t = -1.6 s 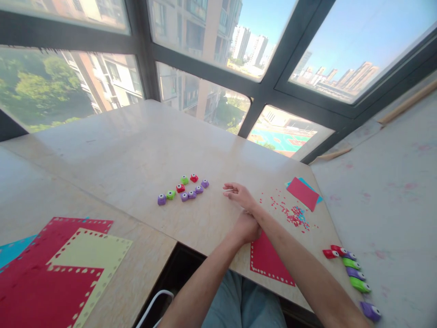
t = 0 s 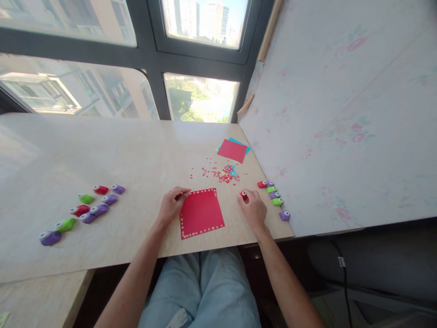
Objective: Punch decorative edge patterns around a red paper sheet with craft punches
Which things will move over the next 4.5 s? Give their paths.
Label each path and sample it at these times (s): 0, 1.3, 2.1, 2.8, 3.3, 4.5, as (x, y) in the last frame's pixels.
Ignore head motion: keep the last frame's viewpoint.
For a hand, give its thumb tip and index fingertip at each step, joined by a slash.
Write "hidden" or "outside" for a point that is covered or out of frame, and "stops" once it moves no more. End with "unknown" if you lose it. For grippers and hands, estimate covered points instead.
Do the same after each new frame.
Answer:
green craft punch: (277, 202) hidden (244, 200) (219, 193) (219, 191) (217, 189)
red craft punch: (244, 195) (257, 191) stops

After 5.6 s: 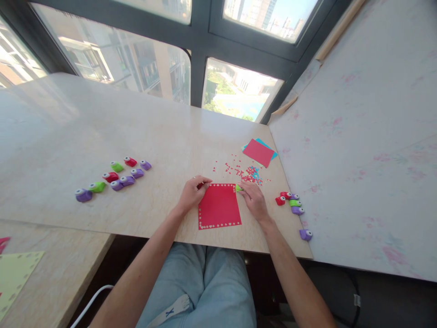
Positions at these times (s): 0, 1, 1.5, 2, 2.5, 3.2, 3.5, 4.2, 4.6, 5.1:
red paper sheet with punched border: (219, 205) (219, 205) (218, 205) (218, 205) (216, 202) (214, 198) (213, 199) (216, 196) stops
left hand: (207, 184)/(212, 184) (207, 184)/(212, 184) (207, 183)/(212, 183) (207, 182)/(211, 182) (206, 180)/(210, 180) (209, 175)/(212, 175) stops

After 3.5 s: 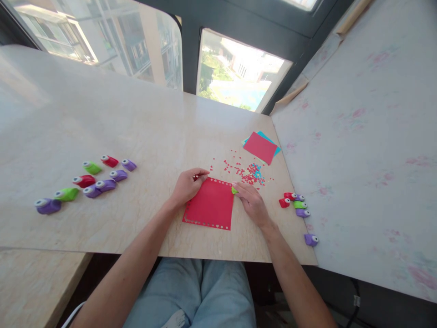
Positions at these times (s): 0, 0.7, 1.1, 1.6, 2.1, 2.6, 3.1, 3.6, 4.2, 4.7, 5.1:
right hand: (240, 194)/(231, 184) (238, 197)/(235, 189) (236, 194)/(236, 188) (237, 193)/(236, 186) (237, 192)/(236, 185) (237, 193)/(235, 186) (237, 193)/(235, 186) (236, 193)/(235, 188) (246, 187)/(246, 191) (236, 186)/(244, 195) (231, 189)/(240, 194)

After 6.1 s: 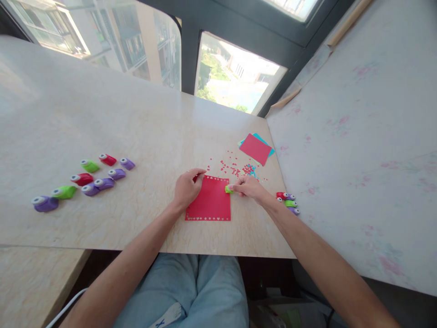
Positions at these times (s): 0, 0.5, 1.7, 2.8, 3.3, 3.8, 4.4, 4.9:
red paper sheet with punched border: (210, 199) (209, 199) (206, 200) (209, 205) (214, 212) (213, 205) (214, 207) (209, 198)
green craft punch: (228, 189) (228, 189) (230, 184) (233, 181) (180, 163) (127, 198) (70, 220) (70, 220)
left hand: (202, 175)/(205, 173) (201, 175)/(205, 173) (195, 176)/(200, 174) (199, 180)/(205, 178) (203, 184)/(208, 181) (204, 186)/(207, 186) (199, 182)/(205, 180) (198, 176)/(203, 173)
right hand: (228, 187)/(238, 191) (228, 187)/(237, 192) (229, 187)/(229, 181) (231, 184)/(234, 181) (178, 168)/(179, 165) (129, 204)/(122, 199) (75, 236)/(71, 221) (213, 204)/(212, 200)

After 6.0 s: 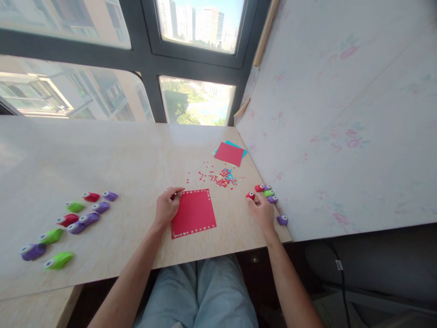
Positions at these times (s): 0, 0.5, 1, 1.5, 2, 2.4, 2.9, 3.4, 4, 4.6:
red craft punch: (251, 196) (250, 197) (249, 195) (218, 196) (211, 191) stops
right hand: (250, 198)/(251, 194) (250, 199)/(250, 195) (248, 197)/(249, 193) (217, 199)/(216, 193) (213, 193)/(210, 187) stops

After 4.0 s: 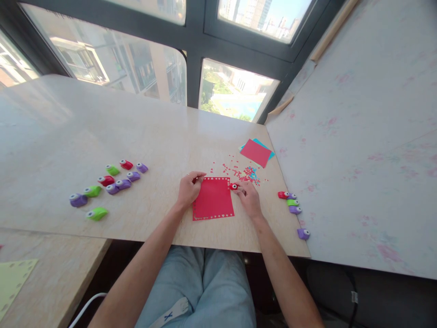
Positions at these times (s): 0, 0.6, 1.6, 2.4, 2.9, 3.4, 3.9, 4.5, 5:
right hand: (237, 189)/(233, 183) (235, 189)/(231, 183) (233, 194)/(230, 187) (233, 194)/(229, 186) (233, 194)/(229, 187) (239, 190)/(240, 192) (231, 188)/(240, 197) stops

